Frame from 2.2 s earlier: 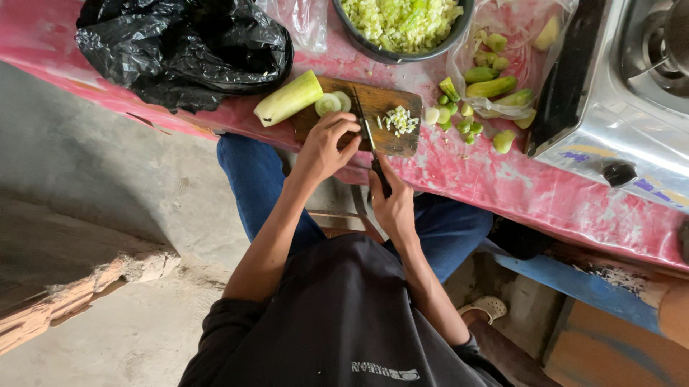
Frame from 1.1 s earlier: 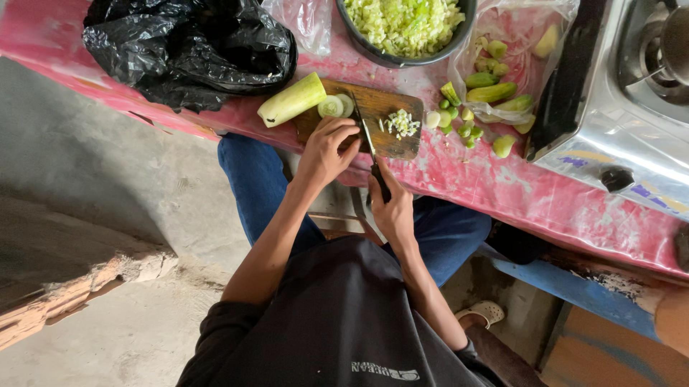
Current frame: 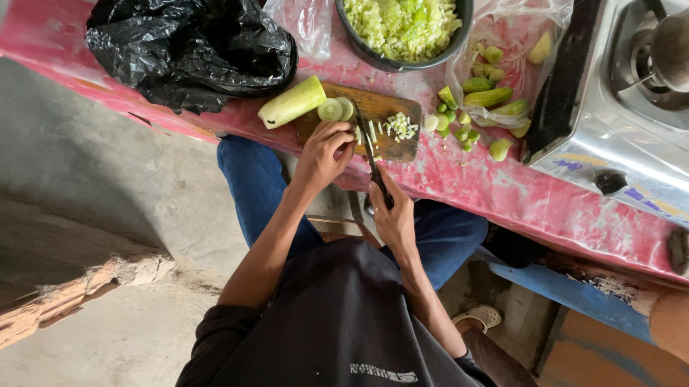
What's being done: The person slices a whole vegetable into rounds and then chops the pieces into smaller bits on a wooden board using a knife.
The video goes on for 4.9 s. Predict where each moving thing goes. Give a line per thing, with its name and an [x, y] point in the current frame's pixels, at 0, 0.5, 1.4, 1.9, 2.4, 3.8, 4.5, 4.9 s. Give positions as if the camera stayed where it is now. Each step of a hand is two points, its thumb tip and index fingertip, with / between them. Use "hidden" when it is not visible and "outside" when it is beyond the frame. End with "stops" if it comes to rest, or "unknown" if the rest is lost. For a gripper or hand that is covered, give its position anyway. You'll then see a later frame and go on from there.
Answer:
black-handled kitchen knife: [370, 157] [366, 161] [365, 155] [369, 159] [389, 153] [382, 151] [380, 148] [379, 143]
pale green vegetable slice strips: [358, 135] [356, 136] [359, 137] [358, 135] [362, 132] [376, 130] [375, 128] [375, 135]
left hand: [351, 145]/[350, 140] [351, 146]/[351, 140] [352, 146]/[352, 139] [350, 144]/[350, 137] [367, 160]/[364, 147] [375, 142]/[377, 134] [377, 140]/[375, 133] [374, 133]/[377, 118]
right hand: [372, 186]/[380, 165] [365, 192]/[372, 171] [365, 183]/[373, 159] [370, 189]/[376, 166] [387, 186]/[394, 165] [381, 178]/[390, 153] [378, 173]/[385, 149] [381, 171]/[384, 150]

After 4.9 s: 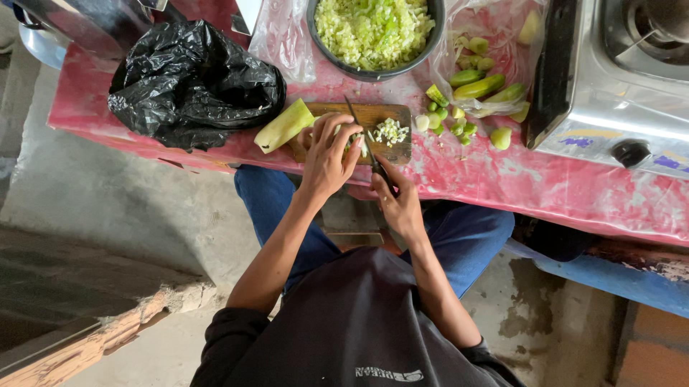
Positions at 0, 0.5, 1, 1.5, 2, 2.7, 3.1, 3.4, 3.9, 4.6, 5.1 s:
black-handled kitchen knife: [369, 151] [391, 153] [391, 157] [388, 165] [382, 169] [380, 163] [382, 165] [382, 162] [381, 163] [380, 160] [384, 156]
left hand: [361, 141]/[361, 126] [369, 152]/[370, 131] [362, 149]/[361, 146] [366, 137]/[368, 128] [363, 138]/[360, 136] [363, 140]/[361, 133] [363, 138]/[361, 134] stops
right hand: [374, 177]/[376, 156] [396, 180]/[398, 160] [396, 185]/[400, 165] [394, 193]/[397, 174] [386, 198]/[392, 178] [384, 191]/[392, 173] [387, 195]/[394, 175] [385, 190]/[392, 172] [384, 190]/[392, 172] [383, 186]/[389, 169] [386, 181]/[394, 165]

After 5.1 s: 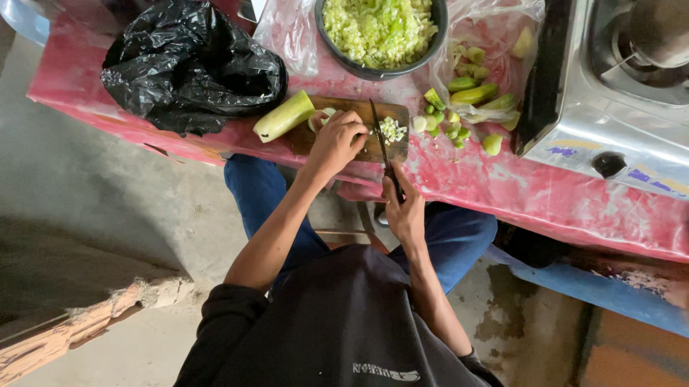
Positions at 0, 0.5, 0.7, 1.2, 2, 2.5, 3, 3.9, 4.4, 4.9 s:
black-handled kitchen knife: [384, 154] [376, 159] [385, 155] [388, 153] [398, 159] [398, 161] [381, 174] [375, 158] [373, 158] [380, 161]
pale green vegetable slice strips: [368, 133] [349, 139] [352, 144] [351, 142] [365, 146] [372, 144] [363, 139] stops
left hand: [365, 136]/[363, 136] [354, 144]/[353, 135] [355, 153]/[354, 140] [359, 155]/[358, 145] [376, 145]/[374, 138] [369, 150]/[365, 150] [362, 145]/[361, 143] [359, 141]/[357, 139] [359, 144]/[357, 144] [358, 144]/[361, 138]
right hand: [385, 178]/[393, 163] [381, 185]/[387, 170] [388, 183]/[396, 167] [389, 182]/[398, 162] [395, 181]/[403, 162] [398, 192]/[402, 175] [385, 203]/[391, 183] [378, 185]/[387, 168] [376, 185]/[385, 168] [383, 188]/[389, 170]

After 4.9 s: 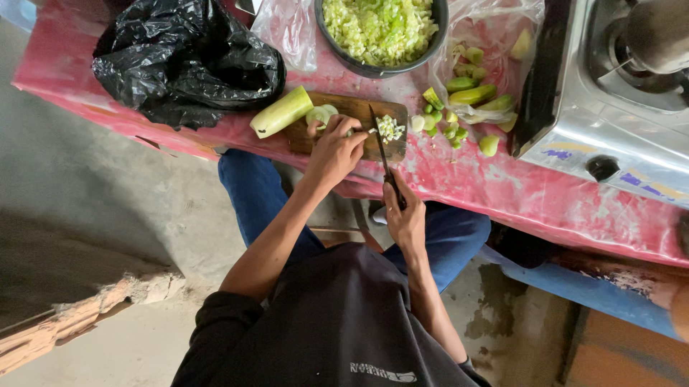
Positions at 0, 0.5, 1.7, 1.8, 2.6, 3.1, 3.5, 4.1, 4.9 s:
pale green vegetable slice strips: [367, 132] [364, 134] [354, 142] [355, 145] [356, 146] [354, 147] [367, 131] stops

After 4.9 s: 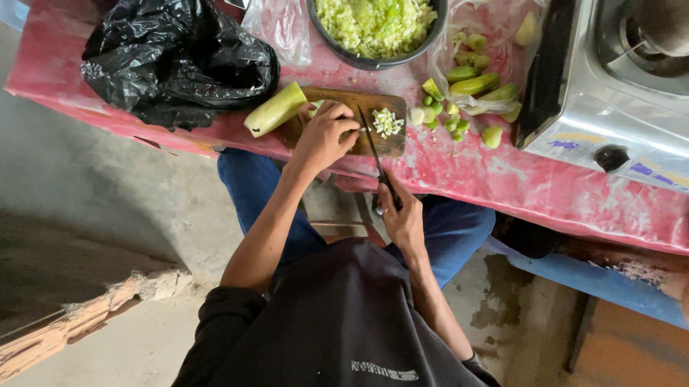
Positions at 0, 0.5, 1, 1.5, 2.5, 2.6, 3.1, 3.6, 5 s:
black-handled kitchen knife: [376, 158] [373, 160] [379, 157] [378, 158] [378, 153] [380, 152] [375, 155] [383, 151] [391, 155]
pale green vegetable slice strips: [361, 130] [359, 132] [358, 131] [362, 135] [363, 134] [364, 134] [359, 127] [347, 137] [350, 130]
left hand: [356, 135]/[356, 132] [355, 135]/[354, 131] [356, 136]/[355, 133] [363, 142]/[359, 135] [361, 137]/[361, 135] [362, 138]/[361, 135] [360, 135]/[359, 132] [350, 126]/[351, 118] [353, 125]/[349, 120]

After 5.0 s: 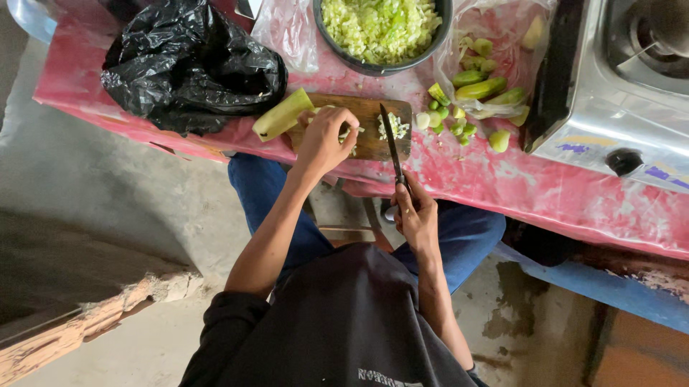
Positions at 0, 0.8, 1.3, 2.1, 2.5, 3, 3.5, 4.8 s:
black-handled kitchen knife: [395, 158] [392, 172] [388, 168] [384, 159] [389, 149] [380, 154] [385, 158] [387, 150]
pale green vegetable slice strips: [354, 132] [370, 133] [372, 132] [372, 131] [373, 133] [370, 132] [370, 131] [374, 128]
left hand: [357, 128]/[354, 123] [369, 139]/[367, 130] [367, 137]/[367, 134] [367, 138]/[368, 132] [367, 137]/[367, 132] [366, 137]/[366, 133] [365, 136]/[362, 132] [363, 138]/[360, 134]
right hand: [399, 186]/[401, 171] [390, 204]/[400, 178] [387, 196]/[394, 172] [384, 190]/[393, 167] [388, 181]/[399, 159] [379, 182]/[389, 161] [386, 190]/[397, 168] [387, 179]/[398, 159]

